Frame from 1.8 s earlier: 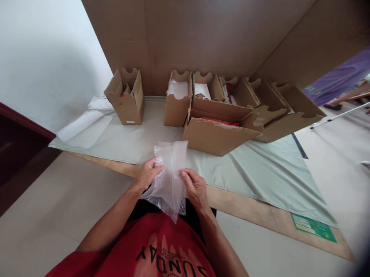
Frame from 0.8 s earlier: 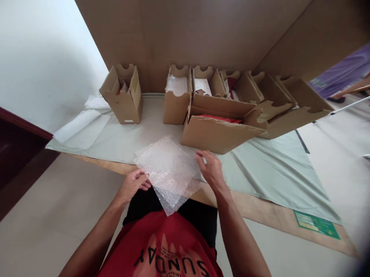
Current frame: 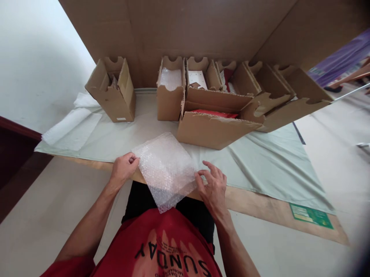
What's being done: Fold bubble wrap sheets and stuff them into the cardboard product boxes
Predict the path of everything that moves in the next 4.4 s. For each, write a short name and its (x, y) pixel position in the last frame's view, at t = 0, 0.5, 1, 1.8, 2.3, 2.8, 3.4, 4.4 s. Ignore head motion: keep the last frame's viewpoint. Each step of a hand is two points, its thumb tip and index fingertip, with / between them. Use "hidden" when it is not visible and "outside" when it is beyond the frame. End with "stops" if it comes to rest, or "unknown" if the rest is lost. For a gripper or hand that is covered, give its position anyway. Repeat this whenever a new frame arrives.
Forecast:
clear bubble wrap sheet: (166, 170) (166, 170) (170, 163) (169, 163) (169, 162) (167, 163) (168, 159) (166, 156)
left hand: (139, 159)/(136, 163) (138, 148)/(135, 141) (139, 161)/(139, 154) (140, 160)/(140, 155) (139, 162)/(140, 157) (141, 160)/(141, 152) (154, 161)/(154, 150) (161, 182)/(164, 171)
right hand: (197, 172)/(196, 174) (198, 177)/(204, 170) (198, 147)/(200, 142) (200, 174)/(197, 172) (191, 173)/(191, 175) (194, 170)/(193, 169) (182, 169)/(184, 160) (191, 178)/(187, 179)

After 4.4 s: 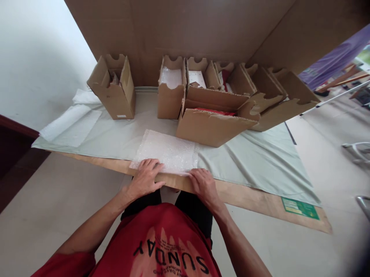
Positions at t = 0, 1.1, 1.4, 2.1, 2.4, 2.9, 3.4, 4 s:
clear bubble wrap sheet: (166, 153) (170, 162) (169, 160) (172, 159) (167, 158) stops
left hand: (161, 178)/(164, 167) (144, 164)/(143, 167) (145, 158)/(142, 162) (146, 155)/(145, 157) (152, 158)/(152, 145) (156, 166)/(156, 153) (149, 162)/(150, 152) (151, 152)/(151, 152)
right hand: (190, 174)/(187, 175) (194, 173)/(197, 178) (196, 167)/(197, 168) (195, 163)/(195, 156) (181, 167)/(176, 160) (184, 171)/(183, 160) (182, 156)/(181, 150) (184, 157)/(182, 156)

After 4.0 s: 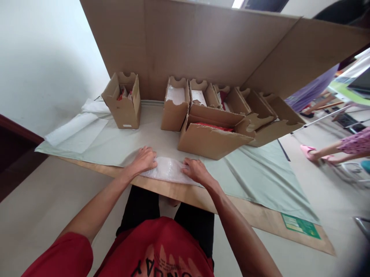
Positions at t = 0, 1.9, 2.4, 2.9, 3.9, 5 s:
clear bubble wrap sheet: (169, 170) (161, 169) (159, 167) (158, 171) (158, 173) (160, 167)
left hand: (153, 162)/(153, 162) (146, 177)/(145, 167) (143, 177)/(144, 166) (143, 180)/(143, 169) (130, 197)/(134, 180) (153, 174)/(152, 167)

